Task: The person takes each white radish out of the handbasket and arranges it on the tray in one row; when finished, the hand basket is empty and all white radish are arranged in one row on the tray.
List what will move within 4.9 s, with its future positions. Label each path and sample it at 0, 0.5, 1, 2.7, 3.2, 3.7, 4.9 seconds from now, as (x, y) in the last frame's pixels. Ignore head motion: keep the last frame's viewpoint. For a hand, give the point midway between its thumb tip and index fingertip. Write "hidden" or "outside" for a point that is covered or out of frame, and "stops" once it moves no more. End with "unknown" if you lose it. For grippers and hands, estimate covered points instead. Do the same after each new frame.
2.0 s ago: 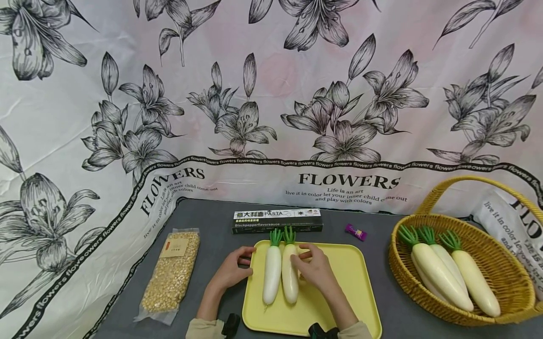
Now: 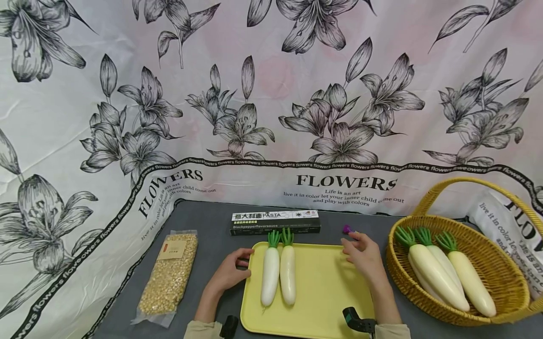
cream-white radish with green top: (436, 274) (436, 274) (436, 274) (436, 274) (433, 268) (430, 263) (406, 255)
right hand: (349, 235) (368, 231) (377, 228) unknown

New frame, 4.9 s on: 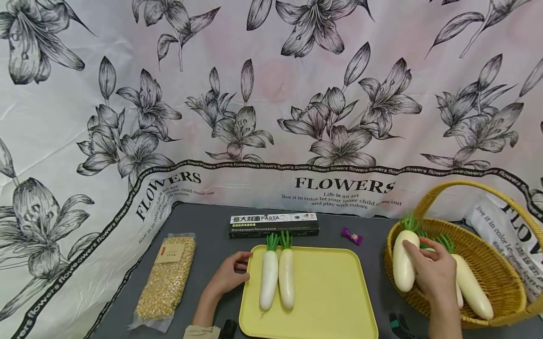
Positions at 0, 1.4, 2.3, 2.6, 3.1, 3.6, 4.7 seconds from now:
cream-white radish with green top: (405, 258) (356, 249) (322, 264) (314, 269) (306, 274) stops
right hand: (416, 237) (364, 230) (327, 245) (319, 250) (310, 254) (309, 256) (359, 237)

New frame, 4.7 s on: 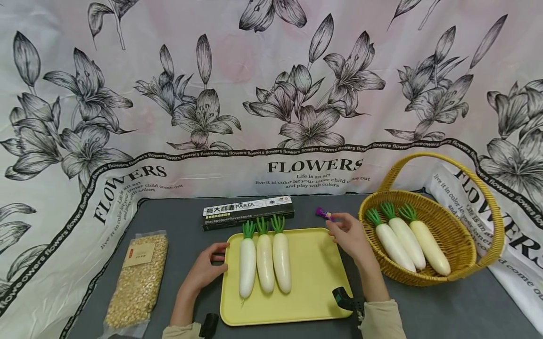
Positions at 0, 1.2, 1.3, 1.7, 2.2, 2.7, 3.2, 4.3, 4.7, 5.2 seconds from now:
white radish with green top: (394, 246) (394, 246) (394, 246) (394, 246) (394, 246) (394, 246) (390, 248) (386, 231) (381, 230) (380, 229)
right hand: (332, 218) (388, 207) (393, 208) (398, 217) (394, 218) (385, 225) (384, 234) (391, 211) stops

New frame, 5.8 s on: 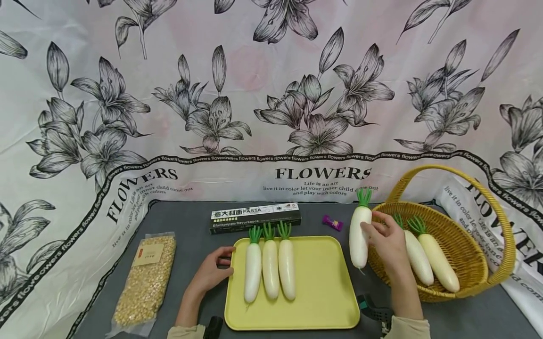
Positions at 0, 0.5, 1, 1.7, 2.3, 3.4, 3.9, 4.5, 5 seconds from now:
white radish with green top: (360, 235) (334, 242) (315, 253) (302, 271) (298, 270) stops
white radish with green top: (417, 256) (417, 256) (417, 256) (417, 256) (417, 256) (417, 256) (417, 256) (417, 256) (404, 253)
right hand: (370, 214) (341, 221) (318, 233) (308, 249) (304, 252) (383, 222) (398, 221) (412, 221) (400, 236)

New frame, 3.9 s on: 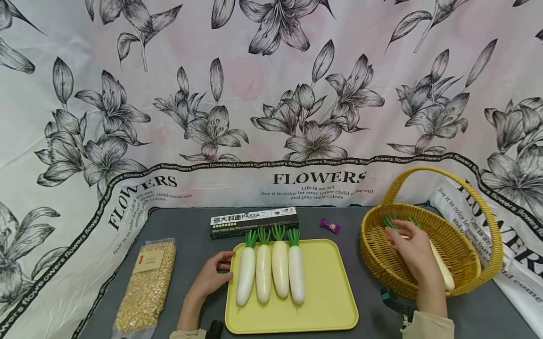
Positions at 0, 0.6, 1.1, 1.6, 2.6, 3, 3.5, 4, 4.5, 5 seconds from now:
white radish with green top: (409, 254) (409, 254) (398, 252) (396, 249) (395, 238) (398, 236) (395, 235) (383, 235) (370, 237) (359, 239)
right hand: (392, 222) (406, 222) (395, 237) (397, 233) (407, 222) (412, 220) (408, 221) (397, 221) (382, 219) (371, 219)

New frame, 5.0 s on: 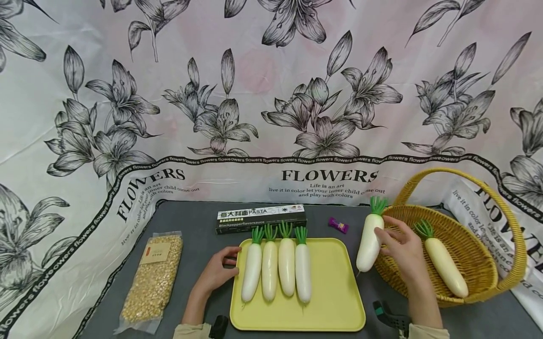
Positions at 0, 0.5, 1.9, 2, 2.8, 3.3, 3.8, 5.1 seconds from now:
white radish with green top: (370, 241) (357, 244) (326, 263) (325, 264) (321, 273) stops
right hand: (382, 220) (367, 222) (330, 242) (329, 242) (325, 252) (326, 253) (332, 249) (377, 224)

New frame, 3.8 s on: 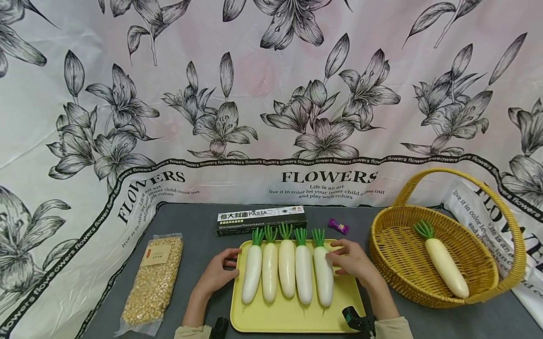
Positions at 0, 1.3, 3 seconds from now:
right hand: (332, 250) (376, 225) unknown

